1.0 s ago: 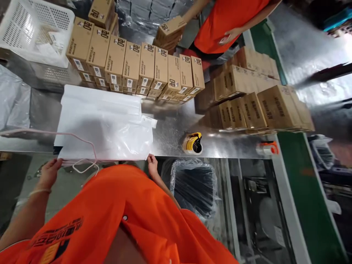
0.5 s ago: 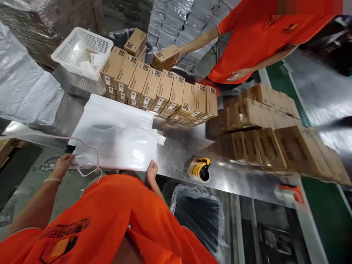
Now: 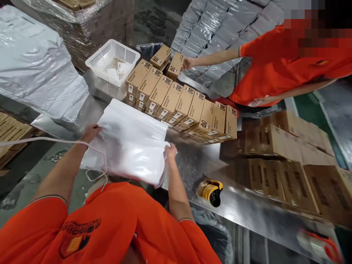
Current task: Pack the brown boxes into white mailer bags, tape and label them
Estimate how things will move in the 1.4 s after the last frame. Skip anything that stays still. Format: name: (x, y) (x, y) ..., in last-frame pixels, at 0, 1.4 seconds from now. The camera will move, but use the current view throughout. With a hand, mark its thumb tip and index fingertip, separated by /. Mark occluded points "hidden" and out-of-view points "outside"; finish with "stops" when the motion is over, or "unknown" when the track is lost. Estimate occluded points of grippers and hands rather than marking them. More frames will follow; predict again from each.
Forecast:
left hand: (105, 126)/(101, 130) (107, 126)/(105, 124)
right hand: (166, 146)/(166, 145) (112, 125)/(113, 124)

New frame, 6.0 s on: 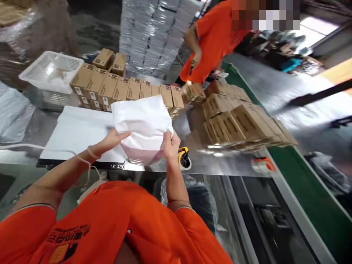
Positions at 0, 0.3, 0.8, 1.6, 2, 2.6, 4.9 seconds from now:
white mailer bag: (143, 128) (169, 141) (168, 141) (168, 148) (167, 151) stops
left hand: (132, 133)/(132, 128) (163, 136)/(157, 137) (166, 134)/(160, 131) (171, 143)/(161, 146) (167, 146)/(166, 138) (166, 146)/(159, 150) (174, 128)/(174, 132)
right hand: (167, 132)/(163, 137) (184, 150)/(184, 147) (175, 142)/(172, 147) (170, 152)/(178, 145) (169, 147)/(170, 145) (171, 150)/(173, 151) (194, 164)/(188, 164)

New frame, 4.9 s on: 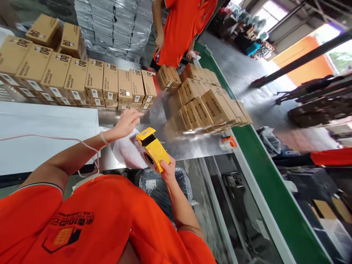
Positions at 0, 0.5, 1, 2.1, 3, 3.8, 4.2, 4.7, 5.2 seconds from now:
white mailer bag: (130, 149) (130, 149) (130, 148) (128, 143) (132, 155) (136, 144) (155, 155) (145, 147) (141, 134)
yellow tape dispenser: (153, 150) (152, 152) (151, 149) (147, 163) (139, 145) (145, 182) (163, 177) (158, 154) (142, 182)
left hand: (139, 120)/(141, 124) (130, 118)/(130, 122) (128, 130)/(126, 132) (117, 145)/(127, 128) (124, 144)/(143, 134) (130, 172)/(150, 165) (141, 150)/(160, 134) (133, 142)/(153, 132) (125, 127)/(138, 115)
right hand: (159, 158)/(157, 157) (156, 164)/(155, 162) (154, 156)/(154, 156) (151, 168)/(151, 170) (140, 142)/(141, 149) (146, 188)/(148, 193) (167, 186)/(163, 183) (160, 160)/(160, 165) (143, 189)/(143, 193)

